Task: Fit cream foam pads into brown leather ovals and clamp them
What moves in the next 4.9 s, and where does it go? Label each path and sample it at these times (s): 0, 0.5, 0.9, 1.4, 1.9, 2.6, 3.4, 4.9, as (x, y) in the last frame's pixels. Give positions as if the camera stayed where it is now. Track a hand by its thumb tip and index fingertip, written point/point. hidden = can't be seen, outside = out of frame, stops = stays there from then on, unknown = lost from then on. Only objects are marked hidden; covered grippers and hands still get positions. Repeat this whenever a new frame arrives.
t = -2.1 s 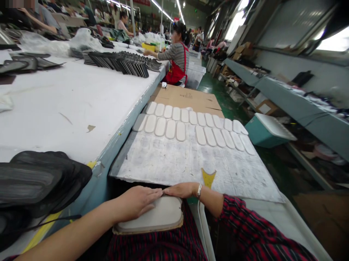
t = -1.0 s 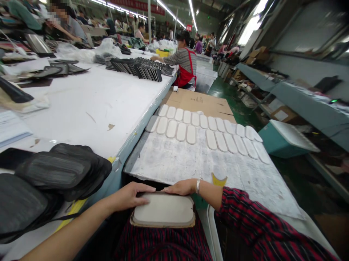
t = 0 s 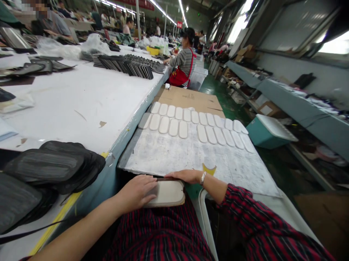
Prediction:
cream foam pad in brown leather base: (158, 194) (156, 193) (156, 194) (156, 193) (156, 193) (157, 193) (150, 192) (158, 191)
left hand: (153, 197)/(157, 186) (168, 218)/(173, 204) (168, 214)/(173, 204) (170, 204)/(172, 205) (142, 215)/(145, 204) (145, 211)/(147, 206) (134, 204)/(128, 183) (181, 180)/(179, 183)
right hand: (171, 174)/(166, 177) (181, 213)/(182, 218) (181, 211)/(181, 214) (179, 202)/(181, 201) (173, 208)/(173, 203) (160, 209)/(163, 208) (146, 206)/(154, 199) unknown

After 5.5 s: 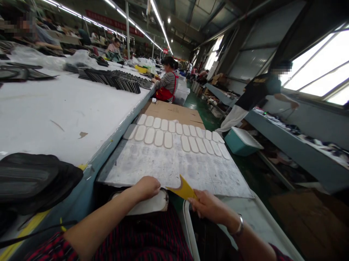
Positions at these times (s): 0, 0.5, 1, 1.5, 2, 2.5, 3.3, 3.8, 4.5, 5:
cream foam pad in brown leather base: (142, 203) (138, 202) (135, 208) (136, 203) (136, 203) (137, 204) (136, 202) (137, 204) (137, 210) (137, 206)
yellow forked plastic tool: (187, 191) (172, 187) (177, 198) (174, 197) (172, 194) (178, 206) (172, 193) (141, 183) (128, 189) (165, 189)
left hand: (158, 188)/(156, 192) (158, 190)/(158, 192) (158, 204)/(162, 197) (156, 232)/(159, 187) (158, 219)/(159, 186) (158, 218)/(160, 185) (151, 215)/(152, 180) (94, 196)/(114, 189) (106, 202)/(116, 196) (108, 200)/(118, 193)
right hand: (189, 197)/(190, 202) (176, 193)/(179, 196) (184, 204)/(180, 204) (175, 192)/(178, 195) (166, 183)/(170, 189) (172, 192)/(175, 199) (172, 183)/(172, 188) (127, 179)/(138, 181) (109, 195)/(122, 194) (159, 184)/(161, 190)

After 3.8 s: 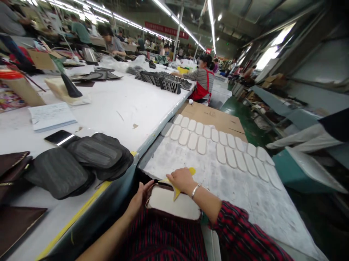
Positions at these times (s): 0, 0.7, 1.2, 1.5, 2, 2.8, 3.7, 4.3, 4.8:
cream foam pad in brown leather base: (173, 203) (175, 209) (175, 207) (174, 211) (170, 211) (176, 212) (175, 207) (176, 205) (181, 204)
yellow forked plastic tool: (178, 183) (167, 186) (203, 199) (210, 255) (146, 243) (145, 236) (194, 245) (179, 237) hidden
left hand: (142, 182)/(154, 180) (151, 191)/(157, 188) (153, 191)/(159, 186) (156, 192)/(159, 186) (138, 188)/(155, 185) (166, 186)/(164, 192) (148, 194)/(155, 186) (164, 185)/(162, 188) (176, 218)/(174, 187)
right hand: (167, 176)/(175, 181) (153, 186)/(161, 188) (198, 192)/(198, 198) (206, 244)/(200, 239) (144, 223)/(145, 227) (151, 218)/(148, 228) (191, 236)/(190, 248) (185, 225)/(179, 235) unknown

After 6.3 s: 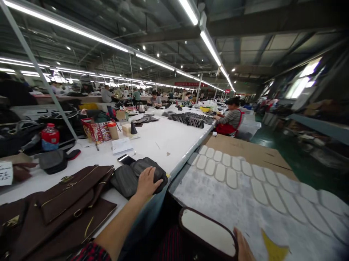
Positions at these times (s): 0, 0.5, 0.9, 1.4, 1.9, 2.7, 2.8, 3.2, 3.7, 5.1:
cream foam pad in brown leather base: hidden (207, 230) (208, 224) (208, 220) hidden hidden hidden hidden hidden hidden
brown leather oval with dark backing: (146, 169) (139, 163) (160, 191) (207, 255) (209, 242) (208, 243) (208, 243) (207, 243) (209, 245) (198, 238)
left hand: (161, 180)/(158, 171) (144, 165)/(144, 166) unknown

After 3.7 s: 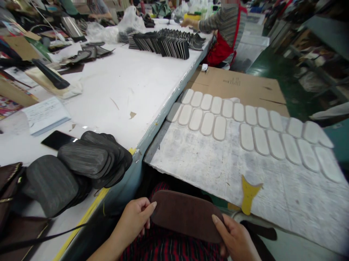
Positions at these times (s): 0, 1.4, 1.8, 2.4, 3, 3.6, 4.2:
right hand: (212, 216)/(213, 229) (215, 218)/(216, 231) (222, 220)/(221, 236) (221, 222)/(222, 238) (219, 232)/(221, 247) (218, 233)/(219, 246) (219, 233)/(226, 244)

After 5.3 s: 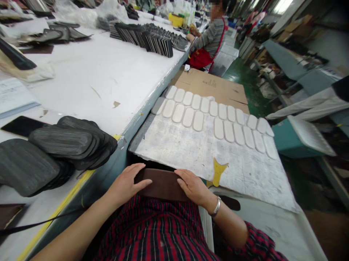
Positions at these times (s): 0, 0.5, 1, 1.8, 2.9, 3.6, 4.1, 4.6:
brown leather oval with dark backing: (162, 185) (163, 185) (164, 185) (191, 184) (165, 185) (165, 187) (160, 184) (161, 184)
left hand: (149, 182)/(147, 167) (145, 174)/(143, 178) (155, 185)/(150, 188) (199, 183)/(195, 189) (150, 189)/(142, 200) (141, 188)/(131, 200) (140, 184)/(131, 198) (139, 184)/(131, 196)
right hand: (180, 181)/(174, 173) (168, 208)/(170, 173) (175, 207)/(176, 172) (177, 203)/(177, 179) (176, 208)/(173, 174) (175, 207)/(173, 175) (162, 200)/(164, 173) (154, 198)/(155, 171)

